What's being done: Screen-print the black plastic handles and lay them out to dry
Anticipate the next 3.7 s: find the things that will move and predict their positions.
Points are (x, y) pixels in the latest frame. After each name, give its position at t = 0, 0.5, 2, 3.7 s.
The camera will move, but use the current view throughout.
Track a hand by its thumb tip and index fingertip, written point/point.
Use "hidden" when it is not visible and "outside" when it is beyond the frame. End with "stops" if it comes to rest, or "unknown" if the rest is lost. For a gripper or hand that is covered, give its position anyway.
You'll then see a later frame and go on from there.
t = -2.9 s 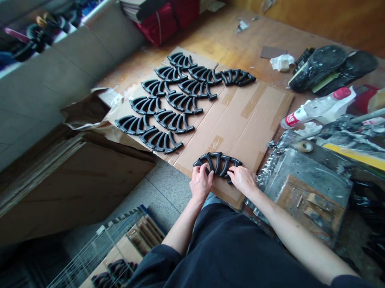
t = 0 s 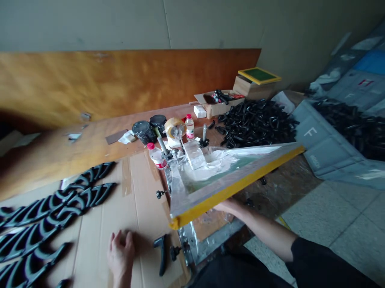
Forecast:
screen-printing frame with yellow edge: (226, 172) (226, 172) (223, 196) (223, 149)
black plastic handle: hidden (250, 182) hidden (214, 202)
right hand: (205, 200)/(201, 201) (250, 181)/(243, 178) (234, 174)/(229, 174) (224, 175)/(225, 175)

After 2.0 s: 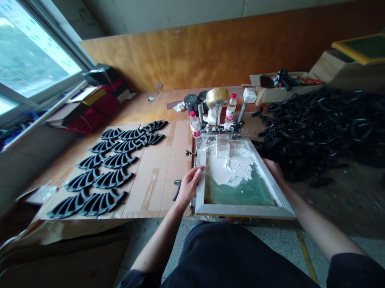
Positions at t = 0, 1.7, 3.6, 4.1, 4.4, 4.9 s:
screen-printing frame with yellow edge: (236, 176) (254, 131) (255, 142) (258, 138) (247, 152) (230, 177)
black plastic handle: hidden (226, 177) (171, 186) (172, 186) stops
left hand: (200, 171)/(204, 168) (191, 139)/(201, 139) (173, 188)/(167, 195) (185, 147)/(191, 147) (190, 146)/(202, 144) (205, 179)/(201, 172)
right hand: (257, 161)/(252, 160) (245, 158)/(247, 160) unknown

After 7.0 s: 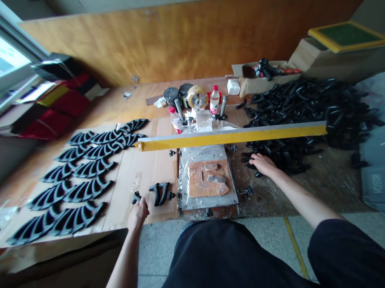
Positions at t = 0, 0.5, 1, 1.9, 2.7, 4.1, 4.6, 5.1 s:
screen-printing frame with yellow edge: (226, 134) (226, 134) (226, 134) (219, 176) (214, 174) (227, 133) stops
clear block squeegee: (204, 122) (204, 122) (204, 122) (204, 122) (209, 173) (202, 120) stops
black plastic handle: (251, 164) (245, 169) (216, 176) hidden hidden (146, 200) hidden hidden
black plastic handle: hidden hidden hidden hidden hidden hidden (264, 155) (275, 150)
right hand: (253, 162)/(250, 163) (252, 169)/(245, 166) (219, 175)/(219, 173) (242, 148)/(240, 142) (216, 175)/(210, 178) (235, 169)/(232, 167) (259, 160)/(262, 151) (266, 149)/(271, 148)

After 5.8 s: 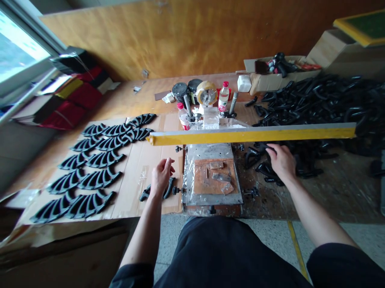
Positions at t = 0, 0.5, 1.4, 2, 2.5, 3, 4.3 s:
screen-printing frame with yellow edge: (239, 132) (239, 132) (229, 174) (223, 172) (224, 172) (252, 125) (250, 122)
clear block squeegee: (211, 119) (211, 119) (211, 119) (219, 182) (211, 158) (211, 117) (211, 117)
black plastic handle: (244, 166) (220, 174) hidden hidden hidden (217, 172) (142, 197)
left hand: (170, 160)/(174, 163) (174, 147)/(179, 150) (187, 168)/(191, 163) (195, 176)/(193, 169) (194, 175)/(191, 167) (173, 137)/(185, 134) (151, 197)/(147, 200)
right hand: (270, 150)/(270, 146) (226, 175)/(215, 169) (253, 146)/(250, 144) (224, 179)/(219, 183) (211, 164)/(206, 156) (233, 157)/(236, 158) (244, 162)/(246, 161)

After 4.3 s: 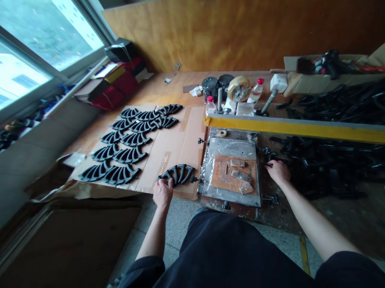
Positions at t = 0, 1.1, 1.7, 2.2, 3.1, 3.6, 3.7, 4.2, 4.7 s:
screen-printing frame with yellow edge: (283, 127) (283, 127) (283, 127) (283, 127) (283, 127) (246, 166) (240, 171) stops
clear block squeegee: (244, 110) (244, 110) (244, 110) (244, 110) (244, 110) (244, 110) (244, 110) (237, 175) (240, 174)
black plastic handle: (269, 164) (237, 169) (238, 169) (238, 169) (230, 170) hidden hidden hidden hidden
bunch of black plastic handles: hidden (172, 173) (167, 158) (160, 132) (163, 134) stops
left hand: (171, 180)/(167, 182) (186, 182)/(179, 175) (180, 170)/(177, 162) (168, 140)/(164, 136) (189, 139)/(184, 133) (209, 153)/(216, 155) (214, 168)/(214, 162) (214, 173)/(211, 166) (215, 173)/(211, 166)
right hand: (267, 166)/(269, 165) (239, 168)/(246, 169) (178, 169)/(181, 169) (171, 158)/(174, 151) (223, 177)/(224, 161) (292, 153)/(286, 149) (282, 145)/(281, 138) (244, 173)/(238, 177) (238, 175)/(233, 174)

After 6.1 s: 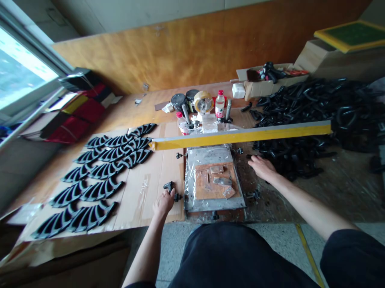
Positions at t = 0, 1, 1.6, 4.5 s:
screen-printing frame with yellow edge: (230, 134) (226, 177) (223, 176) (228, 175)
clear block squeegee: (209, 123) (209, 123) (217, 181) (208, 149)
black plastic handle: (253, 158) hidden hidden (159, 197)
left hand: (173, 190)/(170, 195) (191, 182)/(191, 174) (196, 183)/(193, 176) (185, 177)/(192, 173)

